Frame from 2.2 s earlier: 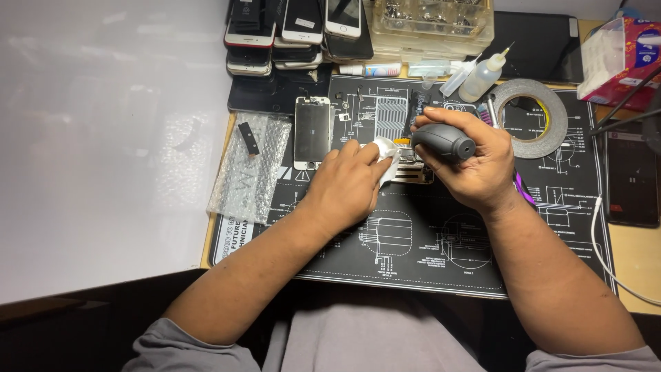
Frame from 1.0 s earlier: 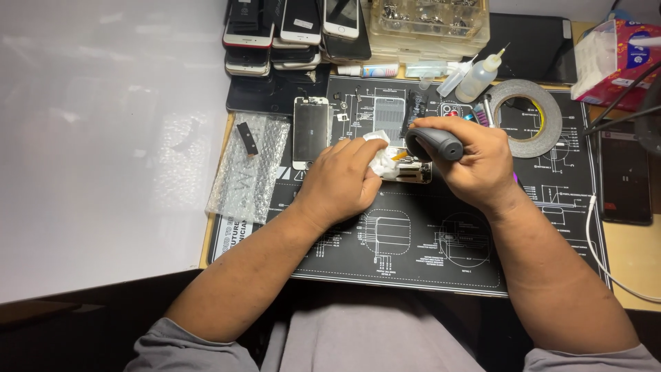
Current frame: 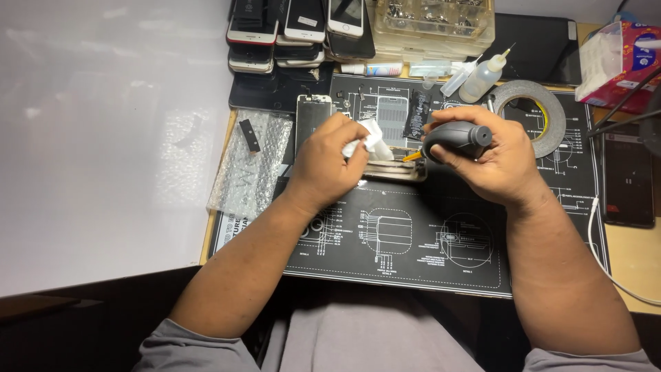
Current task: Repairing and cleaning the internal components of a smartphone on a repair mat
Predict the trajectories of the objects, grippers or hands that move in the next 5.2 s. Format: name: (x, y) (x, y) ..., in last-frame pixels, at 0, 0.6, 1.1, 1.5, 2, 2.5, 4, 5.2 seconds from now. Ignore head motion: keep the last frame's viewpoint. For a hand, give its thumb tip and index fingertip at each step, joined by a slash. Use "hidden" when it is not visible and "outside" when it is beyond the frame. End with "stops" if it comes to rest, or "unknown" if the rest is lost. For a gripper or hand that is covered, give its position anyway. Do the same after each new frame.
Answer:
black rubber air blower with orange nozzle: (452, 141) (432, 149) (399, 152) (466, 128) (512, 115) stops
crumpled white tissue: (370, 139) (311, 124) (328, 162) (254, 110) (267, 122) (274, 120) (247, 128) (247, 128)
opened smartphone chassis: (393, 167) (393, 167) (393, 167) (393, 167) (393, 167) (393, 167) (377, 164) (373, 163)
black tweezers: hidden hidden hidden hidden (463, 166) (452, 152) (409, 146) (400, 165)
left hand: (363, 147)/(367, 143) (298, 128)/(302, 124) (324, 164)/(318, 163) (242, 104)/(247, 108) (269, 126)/(270, 114) (288, 112)/(283, 102) (337, 160)/(343, 150) (337, 172)/(341, 169)
right hand: (428, 148)/(433, 117) (415, 148)/(413, 129) (389, 151)/(388, 132) (454, 124)/(464, 94) (488, 121)/(526, 109) (458, 158)/(473, 146) (398, 152)/(401, 145) (383, 165)/(384, 164)

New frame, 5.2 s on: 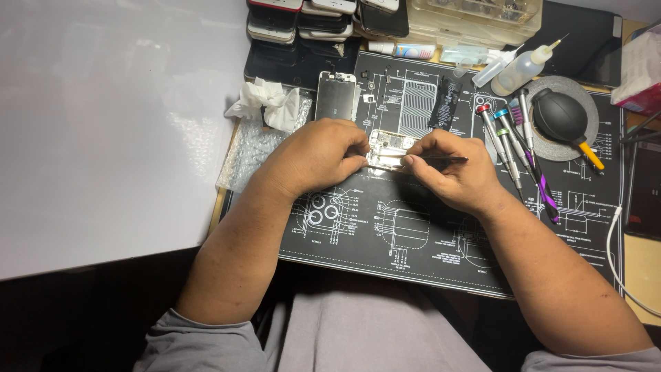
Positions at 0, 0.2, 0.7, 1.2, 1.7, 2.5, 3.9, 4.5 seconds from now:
black tweezers: (426, 157) (426, 158) (426, 159) (453, 139) (448, 104) (435, 145) (417, 157) (429, 151)
right hand: (409, 156)/(409, 154) (408, 156)/(409, 153) (407, 157)/(409, 156) (430, 129)/(430, 129) (436, 101)/(439, 97) (413, 146)/(416, 140) (400, 156)/(400, 154) (411, 152)/(410, 147)

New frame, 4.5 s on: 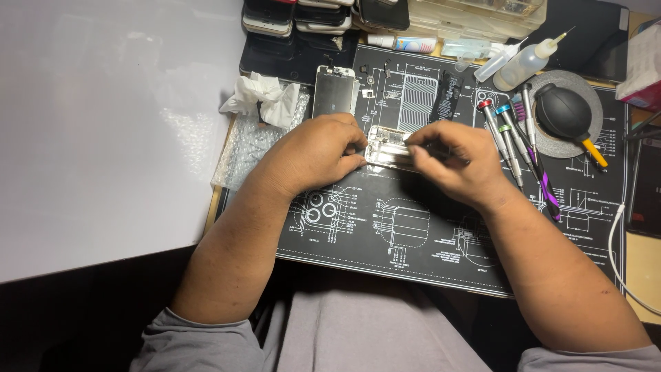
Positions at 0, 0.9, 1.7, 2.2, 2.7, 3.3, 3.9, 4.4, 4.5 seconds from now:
opened smartphone chassis: (398, 149) (407, 153) (406, 153) (410, 152) (415, 163) (414, 172) stops
black tweezers: (430, 148) (455, 102) (473, 129) (473, 129) (473, 129) hidden hidden hidden hidden
red-capped precision screwdriver: (496, 133) (496, 133) (496, 133) (496, 133) (511, 124) hidden (471, 145) (464, 161) (472, 158)
left hand: (358, 160)/(363, 148) (358, 161)/(363, 147) (368, 137)/(358, 138) (423, 173)/(380, 101) (399, 184)/(401, 115) (396, 194)/(388, 154) (392, 192)/(388, 149) stops
right hand: (411, 149)/(410, 144) (444, 100)/(447, 93) (485, 138)/(480, 126) (517, 131)/(527, 137) (487, 121)/(496, 127) (464, 127)/(513, 63) (445, 139)/(464, 84) (439, 140)/(437, 98) (434, 142)/(441, 97)

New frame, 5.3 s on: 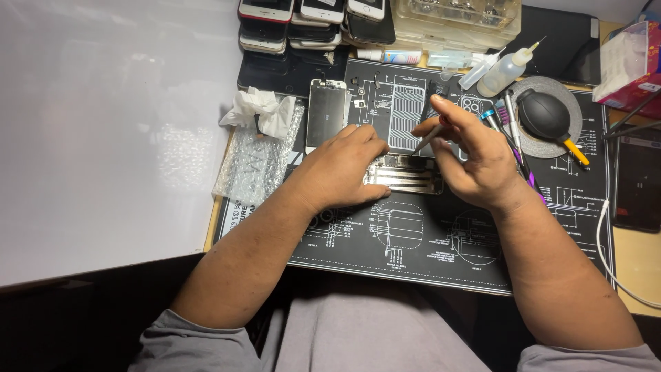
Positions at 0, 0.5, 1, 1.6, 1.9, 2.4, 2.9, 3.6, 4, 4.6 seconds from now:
red-capped precision screwdriver: (431, 135) (429, 138) (443, 126) (435, 59) (418, 54) (433, 59) (468, 129) (483, 124) (483, 120) (469, 131)
right hand: (428, 140)/(428, 100) (424, 150)/(427, 105) (436, 140)/(462, 85) (423, 89)/(425, 60) (412, 90)/(417, 53) (452, 79)/(435, 60) (451, 139)/(481, 75) (458, 137)/(479, 95) (456, 132)/(482, 87) (445, 140)/(466, 102)

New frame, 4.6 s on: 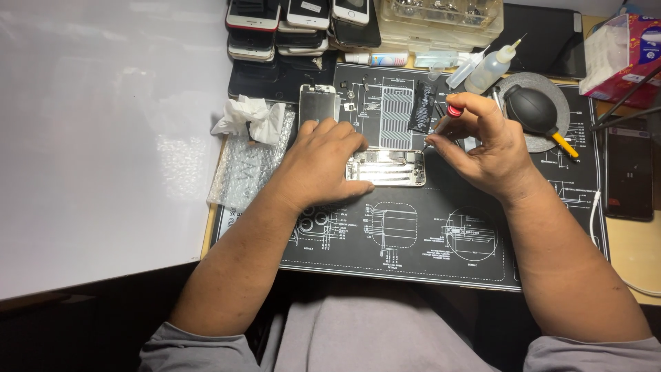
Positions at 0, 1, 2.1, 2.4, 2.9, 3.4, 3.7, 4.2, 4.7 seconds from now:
left hand: (369, 185)/(363, 150) (368, 185)/(364, 149) (349, 188)/(364, 127) stops
right hand: (434, 137)/(452, 99) (446, 121)/(443, 96) (435, 143)/(441, 93) (430, 149)/(443, 92) (441, 138)/(452, 87) (440, 141)/(455, 84) (439, 139)/(454, 82) (436, 140)/(442, 91) (433, 141)/(442, 89)

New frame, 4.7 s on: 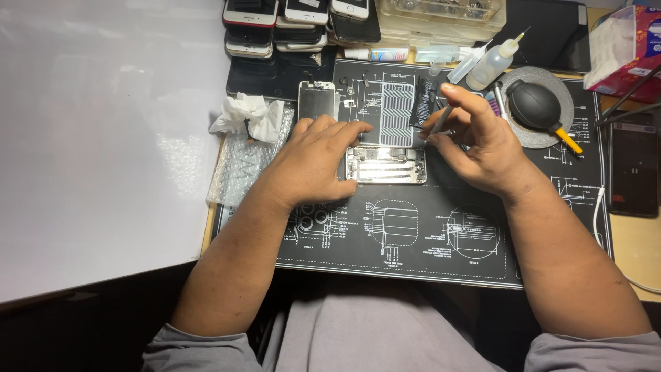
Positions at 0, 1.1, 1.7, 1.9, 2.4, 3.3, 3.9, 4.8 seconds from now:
opened smartphone chassis: (386, 164) (390, 170) (398, 171) stops
black tweezers: hidden (448, 123) (450, 143) (425, 157) (425, 161) (424, 160) (425, 157) (435, 150)
red-capped precision screwdriver: (440, 122) (466, 115) stops
left hand: (350, 186)/(366, 129) (386, 204)/(377, 150) (406, 191)/(404, 154) (410, 189)/(402, 152) (409, 194)/(400, 156) (408, 194)/(400, 156) (409, 193)/(401, 155) (410, 201)/(403, 155)
right hand: (434, 138)/(443, 85) (448, 131)/(466, 137) (466, 154)/(461, 128) (432, 166)/(427, 151) (432, 175)/(428, 162) (433, 174)/(436, 165) (435, 169)/(431, 160) (438, 157)/(429, 149)

